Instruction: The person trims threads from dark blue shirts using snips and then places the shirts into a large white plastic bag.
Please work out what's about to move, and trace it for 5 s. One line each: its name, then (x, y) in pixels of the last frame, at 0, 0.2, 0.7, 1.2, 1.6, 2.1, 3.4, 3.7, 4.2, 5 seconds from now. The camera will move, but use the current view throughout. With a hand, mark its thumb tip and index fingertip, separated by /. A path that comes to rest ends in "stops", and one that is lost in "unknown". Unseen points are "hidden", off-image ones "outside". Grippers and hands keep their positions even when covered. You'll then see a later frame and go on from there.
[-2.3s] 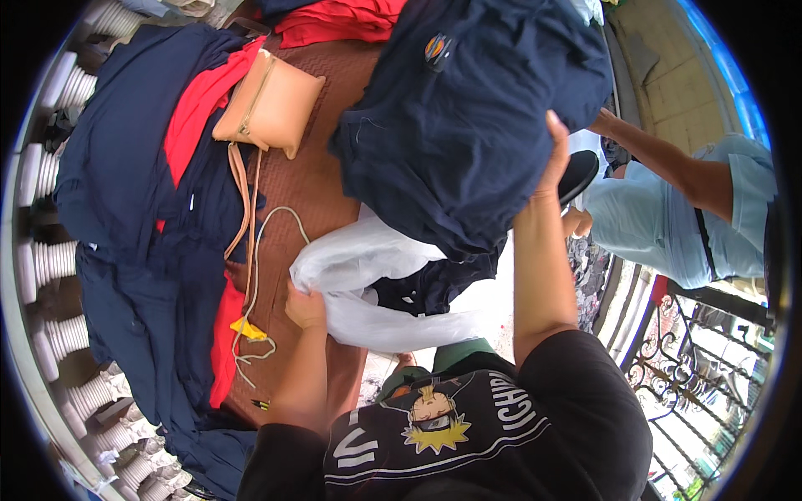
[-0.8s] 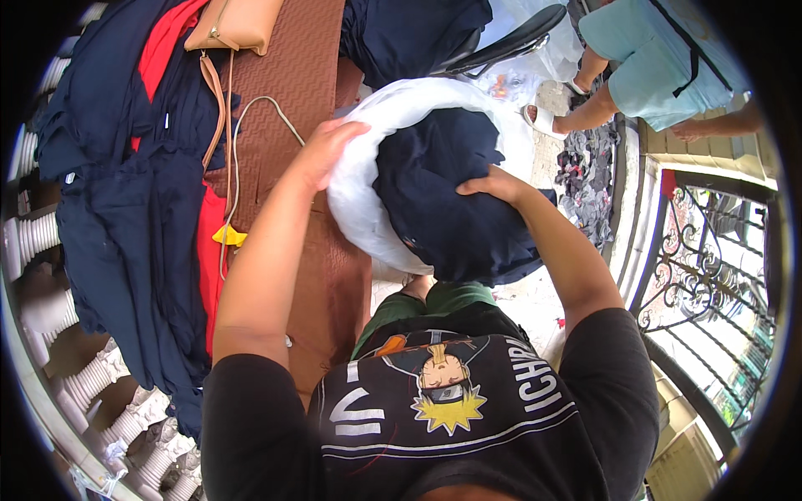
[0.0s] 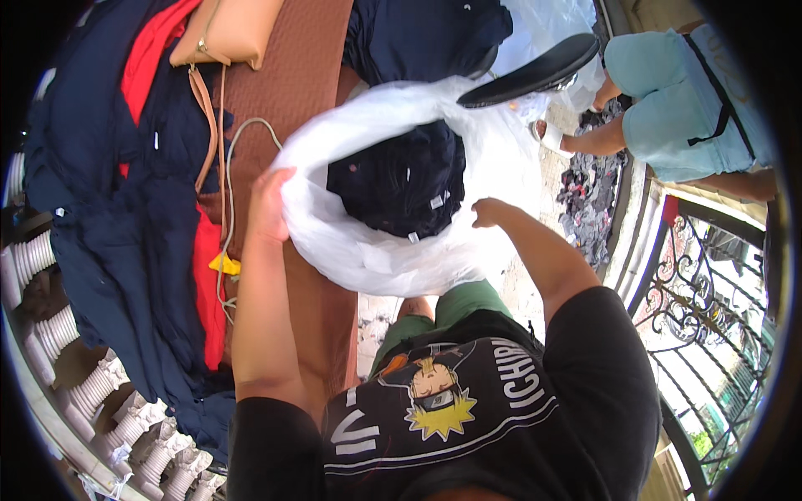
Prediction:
large white plastic bag: (401, 194) (427, 191) (393, 178) (382, 176) (387, 186) (401, 209) (357, 276) (404, 231) (395, 171) (339, 182)
bundle of navy shirts with orange logo: (399, 179) (399, 179) (399, 179) (399, 179) (399, 179) (399, 179) (399, 179) (399, 179) (412, 180) (427, 209)
bundle of plain navy shirts: (426, 38) (426, 38) (426, 38) (425, 44) (427, 37) outside hidden hidden hidden hidden
left hand: (292, 171)/(302, 160) (324, 192)/(334, 177) (317, 202)/(302, 191) (334, 207)/(317, 196) (337, 201)/(320, 192) (336, 190)/(314, 183) (317, 306)/(311, 289) (357, 218)/(310, 186) (316, 214)/(299, 192) (329, 207)/(310, 183)
right hand: (475, 231)/(474, 212) (435, 187)/(433, 172) (444, 41)/(475, 64) (447, 40)/(460, 55) (457, 9)/(451, 17) outside (250, 189)/(250, 164) (452, 168)/(450, 163) (411, 167)/(460, 165) (483, 217)/(466, 206)

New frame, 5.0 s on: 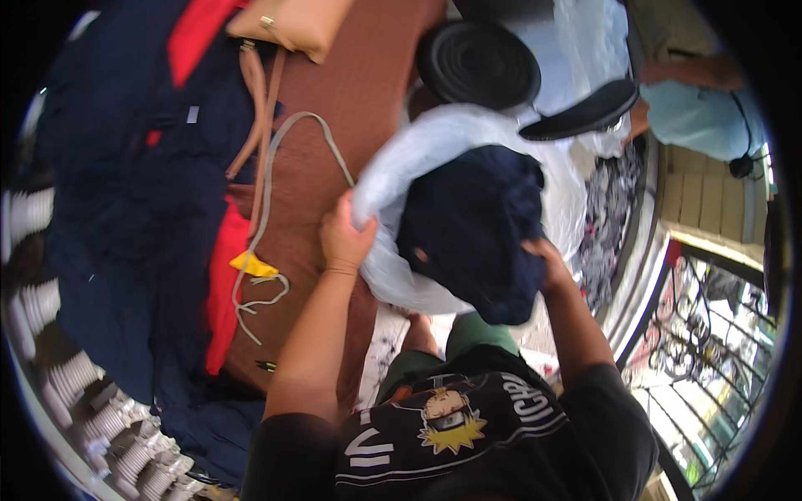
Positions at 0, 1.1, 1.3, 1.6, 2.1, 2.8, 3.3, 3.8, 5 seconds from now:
large white plastic bag: (420, 188) (352, 354) (352, 354) (352, 354) (352, 354) (449, 264) (493, 279) (540, 294) (418, 305)
bundle of navy shirts with orange logo: (474, 232) (133, 222) stops
left hand: (372, 216)/(355, 188) (366, 381)/(354, 370) (359, 369)/(347, 357) (304, 359)/(291, 343) (156, 250)/(146, 224) (322, 435)/(312, 425) (426, 281)/(408, 275) (387, 161)/(386, 148) (455, 440)/(439, 439)
right hand: (528, 245)/(509, 234) (86, 182)/(95, 170) (106, 124)/(108, 103) (212, 110)/(213, 91) (531, 259)/(538, 241) (408, 217)/(420, 203) (445, 343)/(441, 287) (671, 193)/(660, 175) (294, 312)/(281, 296)

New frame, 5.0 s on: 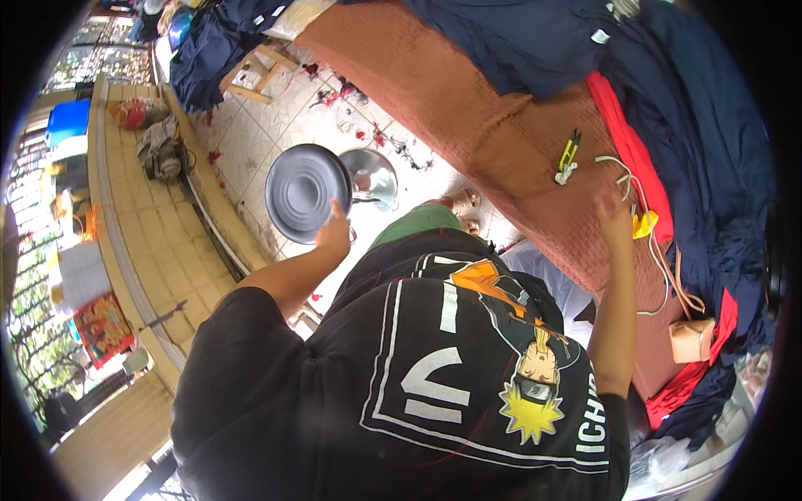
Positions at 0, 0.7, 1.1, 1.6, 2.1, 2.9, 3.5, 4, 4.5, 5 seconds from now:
yellow and black thread snips: (570, 152) (574, 153) (548, 50) outside outside (301, 197) (390, 14) (571, 134) hidden hidden
black round swivel stool: (308, 193) (338, 219) (341, 205) hidden hidden hidden hidden hidden hidden hidden
navy shirt with white barcode tag: (526, 44) (526, 44) (526, 44) (526, 44) (526, 44) outside outside (377, 14) (314, 43) hidden
left hand: (344, 241)/(345, 220) (338, 315)/(342, 293) (331, 202)/(331, 178) (328, 189)/(333, 172) (318, 166)/(325, 156) outside (431, 15)/outside outside outside unknown
right hand: (594, 203)/(604, 195) (577, 163)/(583, 154) (570, 78)/(569, 70) outside outside (296, 212)/(274, 188) (432, 26)/(439, 27) (574, 129)/(589, 120) (587, 184)/(584, 187) unknown

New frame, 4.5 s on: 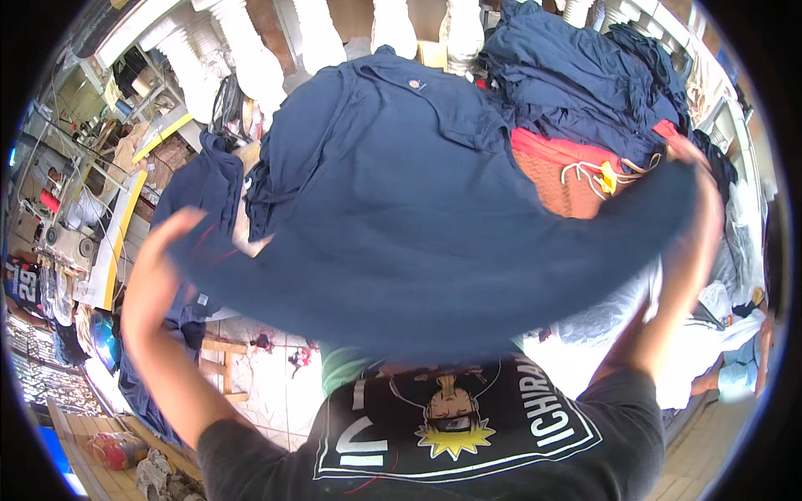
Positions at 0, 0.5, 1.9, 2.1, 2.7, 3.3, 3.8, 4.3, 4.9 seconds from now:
yellow and black thread snips: hidden hidden (509, 232) (502, 249) (488, 227) (486, 234) (464, 246) (471, 245) (483, 238)
navy shirt with white barcode tag: (414, 238) (179, 66) (407, 217) (407, 217) (407, 217) (407, 217) (407, 199) (387, 219) (401, 216)
left hand: (171, 232)/(184, 220) (125, 112)/(129, 88) (430, 245)/(427, 225) (454, 256)/(452, 243) (452, 260)/(458, 249) (444, 255)/(443, 241) (447, 246)/(447, 241) (449, 236)/(446, 234) (423, 260)/(416, 260)

